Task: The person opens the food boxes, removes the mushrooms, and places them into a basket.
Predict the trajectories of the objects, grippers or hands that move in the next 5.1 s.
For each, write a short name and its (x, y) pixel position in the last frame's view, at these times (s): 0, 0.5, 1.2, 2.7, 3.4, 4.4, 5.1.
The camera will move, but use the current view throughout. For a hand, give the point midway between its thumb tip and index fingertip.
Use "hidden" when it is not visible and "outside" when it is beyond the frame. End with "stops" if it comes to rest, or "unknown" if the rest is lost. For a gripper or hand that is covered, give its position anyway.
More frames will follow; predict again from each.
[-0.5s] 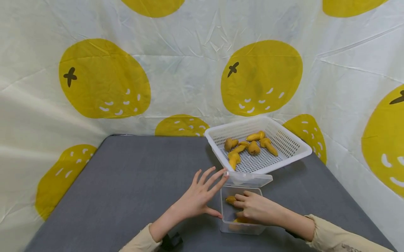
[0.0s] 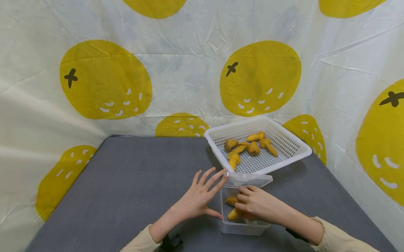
yellow-brown mushroom: (239, 213) (244, 206) (267, 198) (258, 120) (248, 138) stops
right hand: (244, 213) (249, 211) (269, 204) (261, 125) (256, 124) (274, 159) (250, 209)

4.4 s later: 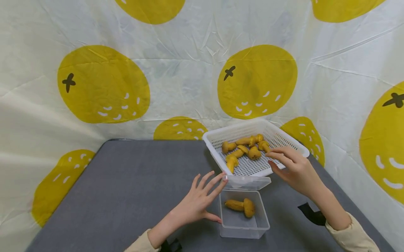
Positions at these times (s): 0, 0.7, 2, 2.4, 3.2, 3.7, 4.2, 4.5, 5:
yellow-brown mushroom: (241, 206) (241, 206) (237, 205) (236, 203) (252, 197) (290, 183) (283, 147) (269, 136) (256, 128)
right hand: (272, 162) (249, 212) (242, 213) (244, 214) (260, 208) (295, 196) (284, 155) (274, 143) (261, 133)

